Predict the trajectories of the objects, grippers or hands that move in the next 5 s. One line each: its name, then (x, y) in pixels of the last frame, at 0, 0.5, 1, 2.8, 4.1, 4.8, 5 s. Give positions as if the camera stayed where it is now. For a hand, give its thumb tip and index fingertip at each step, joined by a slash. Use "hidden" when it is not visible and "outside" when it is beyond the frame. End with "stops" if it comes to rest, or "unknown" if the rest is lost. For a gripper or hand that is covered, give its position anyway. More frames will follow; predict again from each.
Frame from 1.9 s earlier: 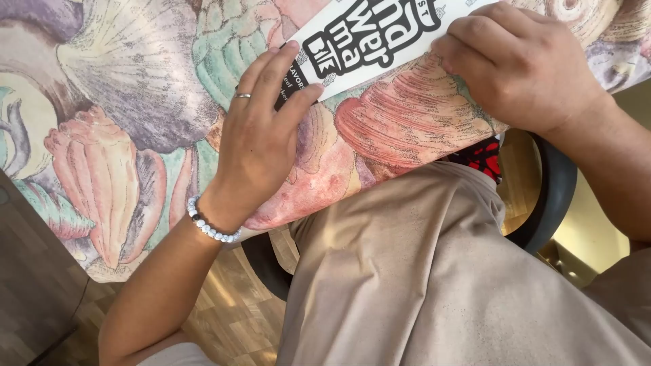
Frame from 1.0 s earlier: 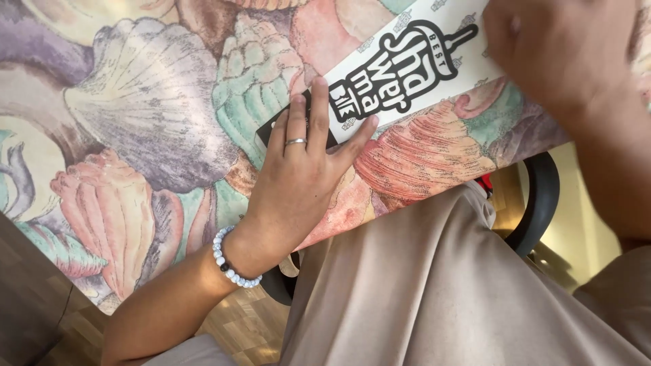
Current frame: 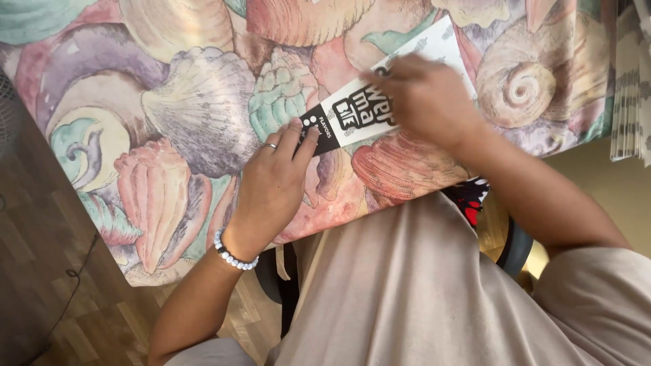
printed shawarma paper wrapper: (378, 100) (387, 96) (408, 92) outside hidden hidden hidden
left hand: (290, 158)/(312, 128) (294, 158)/(328, 126) (330, 122)/(324, 115) outside outside outside outside
right hand: (399, 82)/(364, 74) (411, 127)/(413, 124) (349, 123)/(347, 89) outside outside outside outside

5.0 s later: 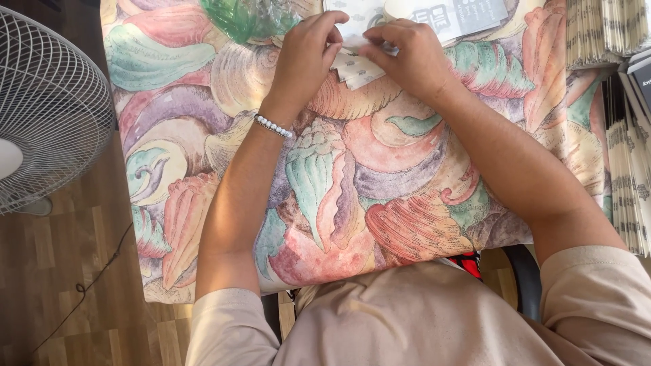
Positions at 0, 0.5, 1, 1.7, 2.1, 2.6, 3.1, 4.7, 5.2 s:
printed shawarma paper wrapper: (422, 16) (422, 8) (398, 18) (390, 48) (389, 68) (374, 77) (381, 91) (365, 79) (362, 82)
small round white paperweight: (401, 6) (401, 6) outside hidden hidden hidden hidden hidden hidden
left hand: (339, 47)/(347, 23) (353, 41)/(352, 36) (352, 21)/(335, 36) (331, 118)/(330, 103) (318, 112)/(301, 99) (291, 92)/(296, 77) (298, 97)/(304, 106) (306, 102)/(307, 91) (307, 106)/(311, 95)
right hand: (360, 53)/(366, 37) (373, 28)/(373, 28) (395, 18)/(398, 11) (503, 21)/(453, 26) (446, 48)/(451, 39) (455, 55)/(452, 38) (452, 56)/(457, 36) (419, 80)/(431, 49) unknown

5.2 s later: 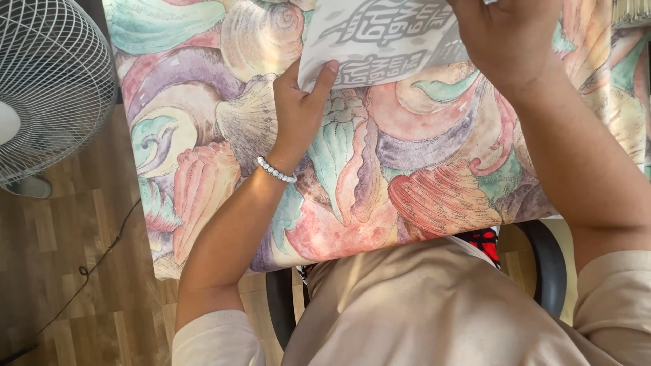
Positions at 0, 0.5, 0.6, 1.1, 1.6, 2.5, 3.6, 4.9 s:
printed shawarma paper wrapper: (392, 41) (426, 137) (416, 151) (408, 147) (403, 147) (404, 149) (410, 146) (408, 144)
left hand: (334, 64)/(336, 54) (355, 174)/(354, 167) (336, 166)/(303, 125) (327, 102)/(335, 95) (309, 103)/(322, 108) (317, 104)/(323, 110) (327, 126)/(345, 100) (344, 119)/(370, 96)

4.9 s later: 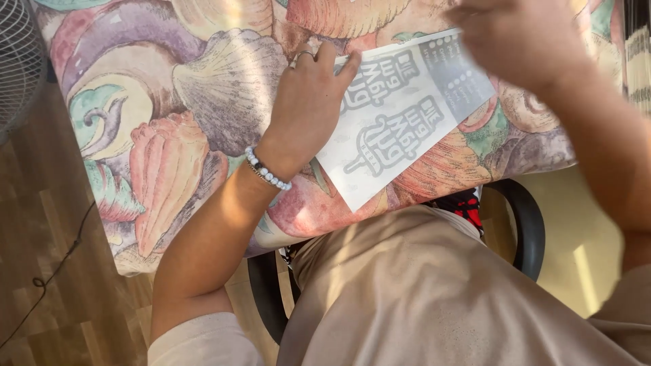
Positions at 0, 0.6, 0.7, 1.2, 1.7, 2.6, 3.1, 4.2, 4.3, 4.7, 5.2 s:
printed shawarma paper wrapper: (397, 107) (397, 106) (401, 111) (403, 100) (461, 36) (441, 80) (405, 87) (423, 81) (422, 81) (417, 82) (415, 80)
left hand: (326, 83)/(353, 55) (315, 78)/(340, 49) (323, 77)/(345, 49) (386, 84)/(375, 41) (400, 36)/(392, 30) (335, 57)/(312, 7) (317, 67)/(321, 62) (339, 133)/(349, 124) (336, 137)/(347, 124) (334, 132)/(344, 125) (327, 125)/(333, 133)
right hand: (481, 14)/(454, 19) (432, 30)/(433, 56) (371, 49)/(370, 60) (470, 27)/(462, 41) outside (425, 28)/(426, 16) unknown

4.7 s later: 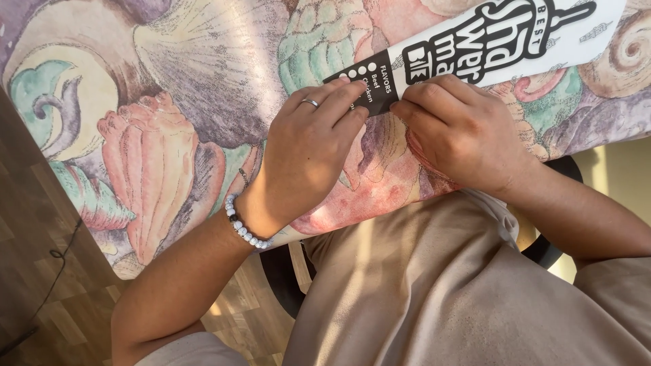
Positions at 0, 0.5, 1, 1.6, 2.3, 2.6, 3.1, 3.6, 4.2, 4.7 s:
printed shawarma paper wrapper: (466, 51) (466, 46) (483, 47) (515, 38) (487, 29) (457, 43) (505, 55) (512, 64) (497, 51) (481, 39)
left hand: (352, 125)/(362, 111) (343, 117)/(349, 124) (338, 124)/(349, 126) (351, 116)/(349, 124) (337, 122)/(348, 127) (330, 124)/(351, 124) (366, 121)/(403, 99) (382, 97)/(398, 95) (387, 104)/(407, 87) (391, 121)/(441, 83)
right hand: (412, 104)/(397, 106) (437, 92)/(424, 96) (467, 82)/(467, 88) (499, 79)/(492, 83) (384, 58)/(385, 55) (485, 9)/(499, 37) (465, 86)/(472, 91) (541, 68)/(530, 66) (452, 48)/(424, 27) (496, 56)/(520, 86)

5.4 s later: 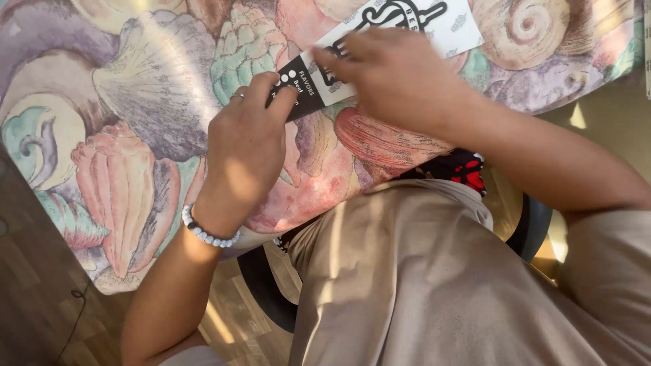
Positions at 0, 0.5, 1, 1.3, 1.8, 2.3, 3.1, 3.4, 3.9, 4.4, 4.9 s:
printed shawarma paper wrapper: (371, 56) (373, 55) (466, 42) outside outside outside hidden hidden hidden hidden hidden
left hand: (267, 114)/(286, 95) (310, 86)/(284, 68) (316, 64)/(319, 47) outside outside outside outside outside outside outside outside

